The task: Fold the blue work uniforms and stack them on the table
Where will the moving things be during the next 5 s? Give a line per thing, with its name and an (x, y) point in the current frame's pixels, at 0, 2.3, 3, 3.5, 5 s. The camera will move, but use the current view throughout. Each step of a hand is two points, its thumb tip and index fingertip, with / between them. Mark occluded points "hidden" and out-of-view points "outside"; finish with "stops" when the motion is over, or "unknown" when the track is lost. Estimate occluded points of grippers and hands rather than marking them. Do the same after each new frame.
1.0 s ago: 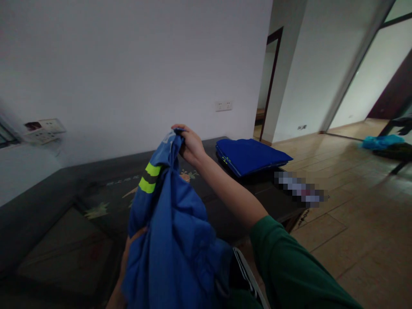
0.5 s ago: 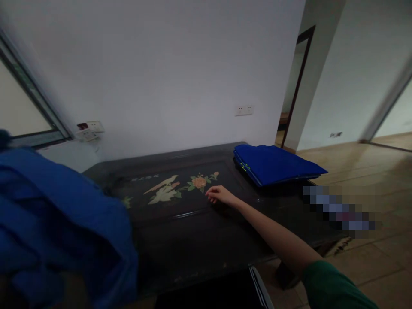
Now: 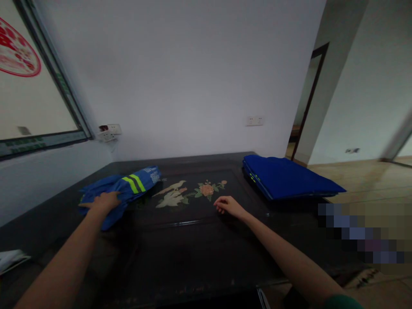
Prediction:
light blue uniform with reflective stripes: (119, 192) (103, 198) stops
royal blue uniform with reflective stripes: (290, 178) hidden (209, 225) (216, 227) (186, 229)
left hand: (121, 191)/(120, 187) (161, 204)/(168, 200) (195, 236)/(177, 212) (186, 245)/(193, 240) (179, 206)/(180, 189)

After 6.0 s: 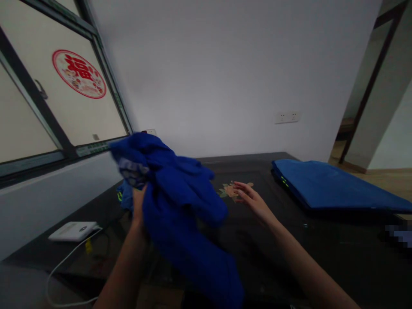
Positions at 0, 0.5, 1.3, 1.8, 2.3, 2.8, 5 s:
royal blue uniform with reflective stripes: (177, 202) (145, 193) (133, 190) (140, 190) stops
light blue uniform with reflective stripes: (328, 185) (328, 185) (328, 185) (328, 185) (323, 176) (314, 163) (197, 241)
right hand: (235, 191)/(232, 183) (225, 213)/(222, 213) (264, 195)/(260, 196) unknown

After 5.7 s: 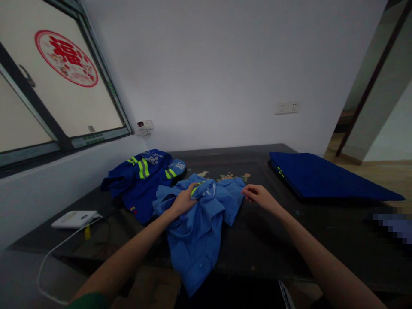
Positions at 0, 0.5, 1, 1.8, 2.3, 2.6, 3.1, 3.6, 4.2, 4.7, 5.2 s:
light blue uniform with reflective stripes: (198, 219) (156, 194) (130, 179) (123, 179) stops
royal blue uniform with reflective stripes: (325, 176) (325, 176) (325, 176) (325, 176) (307, 174) (300, 171) (291, 150) (253, 184) (257, 199) (260, 193) (254, 138)
right hand: (243, 192)/(242, 195) (242, 195)/(241, 199) (241, 199)/(240, 203) (324, 180)/(334, 182) (329, 180)/(330, 184) (326, 163)/(324, 166) (326, 75)/(325, 82) (257, 134)/(266, 145) (256, 179)/(255, 174) (256, 160)/(261, 167) (340, 40)/(351, 67)

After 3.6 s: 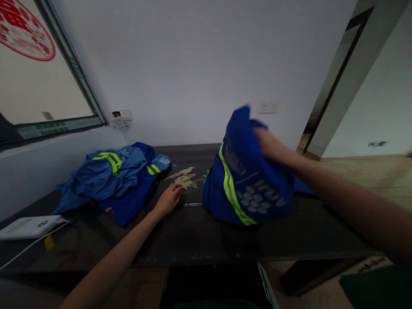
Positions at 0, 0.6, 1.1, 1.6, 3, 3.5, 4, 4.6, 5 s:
royal blue uniform with reflective stripes: (248, 176) (245, 191) (249, 186) (251, 130) (220, 216) hidden hidden (100, 158) (100, 158)
left hand: (178, 195)/(185, 190) (225, 201)/(226, 191) (227, 205)/(224, 194) (170, 99)/(172, 112) (218, 213)/(216, 183) unknown
right hand: (246, 129)/(254, 140) (243, 173)/(242, 168) (243, 155)/(248, 161) (323, 45)/(329, 71) unknown

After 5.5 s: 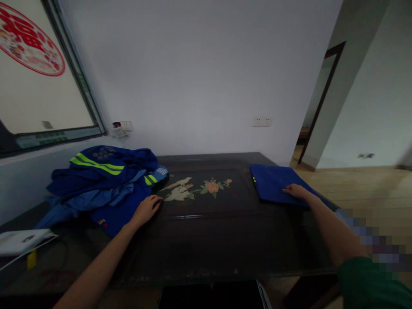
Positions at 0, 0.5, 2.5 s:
dark blue uniform with thin reflective stripes: (282, 184) (269, 177) hidden
left hand: (159, 204)/(163, 200) (195, 201)/(199, 199) unknown
right hand: (281, 190)/(288, 197) (252, 148)/(262, 156) (200, 164)/(198, 164)

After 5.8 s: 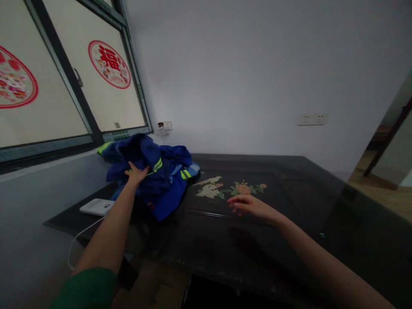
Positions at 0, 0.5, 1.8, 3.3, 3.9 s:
dark blue uniform with thin reflective stripes: (138, 165) (144, 169) (146, 173) (148, 169) (199, 171)
left hand: (155, 166)/(135, 164) (164, 178)/(158, 169) (239, 219)/(239, 221) (134, 166)/(133, 162) (199, 145)/(198, 135)
right hand: (233, 204)/(228, 203) (251, 209)/(247, 206) (243, 217)/(243, 221) (243, 218)/(245, 224) (244, 207)/(238, 203)

